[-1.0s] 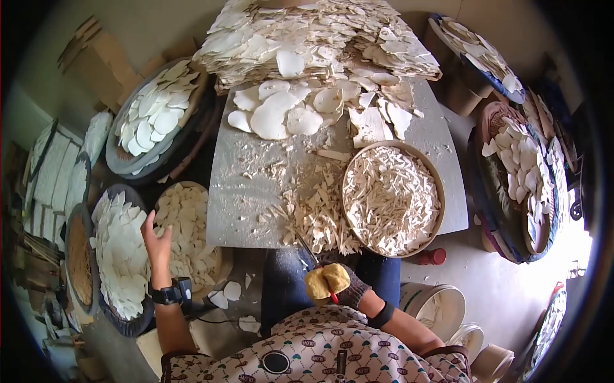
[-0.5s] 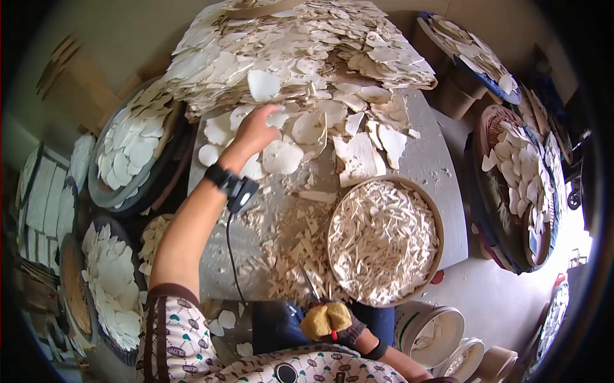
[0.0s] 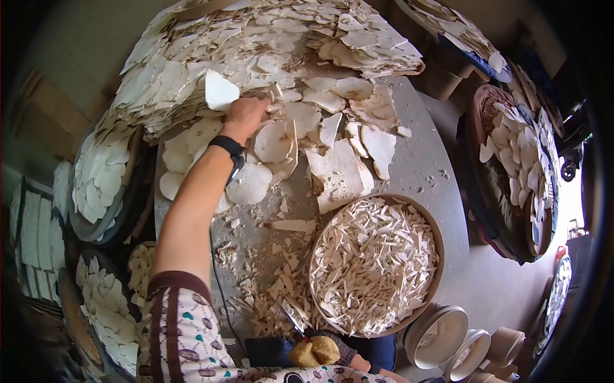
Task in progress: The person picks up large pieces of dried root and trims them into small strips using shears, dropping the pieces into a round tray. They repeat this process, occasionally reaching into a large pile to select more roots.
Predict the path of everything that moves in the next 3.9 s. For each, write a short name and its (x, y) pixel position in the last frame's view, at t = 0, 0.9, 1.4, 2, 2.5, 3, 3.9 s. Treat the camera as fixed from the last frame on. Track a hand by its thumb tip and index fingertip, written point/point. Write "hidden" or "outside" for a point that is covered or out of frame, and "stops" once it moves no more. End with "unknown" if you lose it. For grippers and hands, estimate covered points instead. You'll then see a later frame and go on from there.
shears with yellow padded handles: (309, 343) (307, 340) (308, 344) (304, 351) (299, 363) (296, 365) (294, 361)
long dried root slice: hidden (234, 230) (234, 230) (234, 230) (232, 226) (212, 268) outside
white shield-shaped root slice: (220, 91) (225, 118) stops
left hand: (258, 110)/(266, 104) (214, 167)/(210, 144) (279, 119)/(283, 113) (201, 227)/(197, 232) (218, 215)/(205, 198) (193, 257)/(198, 256) outside
right hand: (315, 341)/(305, 340) (312, 346)/(299, 343) (306, 352)/(297, 351) (306, 357)/(299, 351) (298, 372)/(294, 360) (297, 365)/(291, 363) (293, 361)/(287, 361)

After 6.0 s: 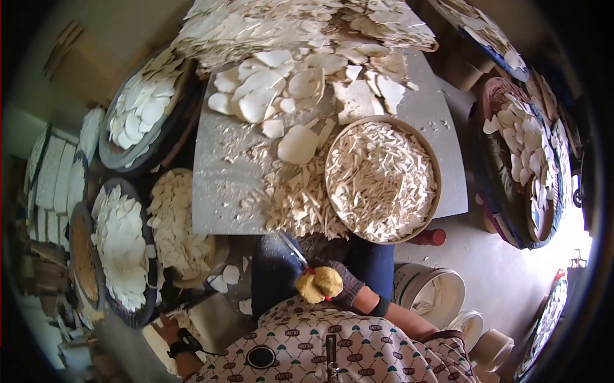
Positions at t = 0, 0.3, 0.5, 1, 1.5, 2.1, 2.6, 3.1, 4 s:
shears with yellow padded handles: (312, 276) (314, 279) (319, 277) (322, 274) (327, 260) (316, 260) (319, 259) stops
small squarish root slice: (272, 127) (272, 127) (272, 127) (275, 121) (276, 193) (286, 216) (295, 216) (301, 223) (298, 224)
left hand: (166, 313)/(160, 309) (167, 241)/(168, 233) (243, 155)/(245, 150) (267, 127)/(267, 122) (272, 200)/(268, 185) (283, 219)/(276, 206) (294, 218)/(291, 200) (299, 222)/(299, 205) (298, 221)/(299, 206)
right hand: (311, 289)/(306, 274) (311, 287)/(306, 275) (316, 285)/(312, 272) (321, 275)/(316, 270) (337, 260)/(324, 256) (308, 268)/(306, 258) (311, 269)/(308, 258) (309, 269)/(308, 257) (321, 256)/(311, 256)

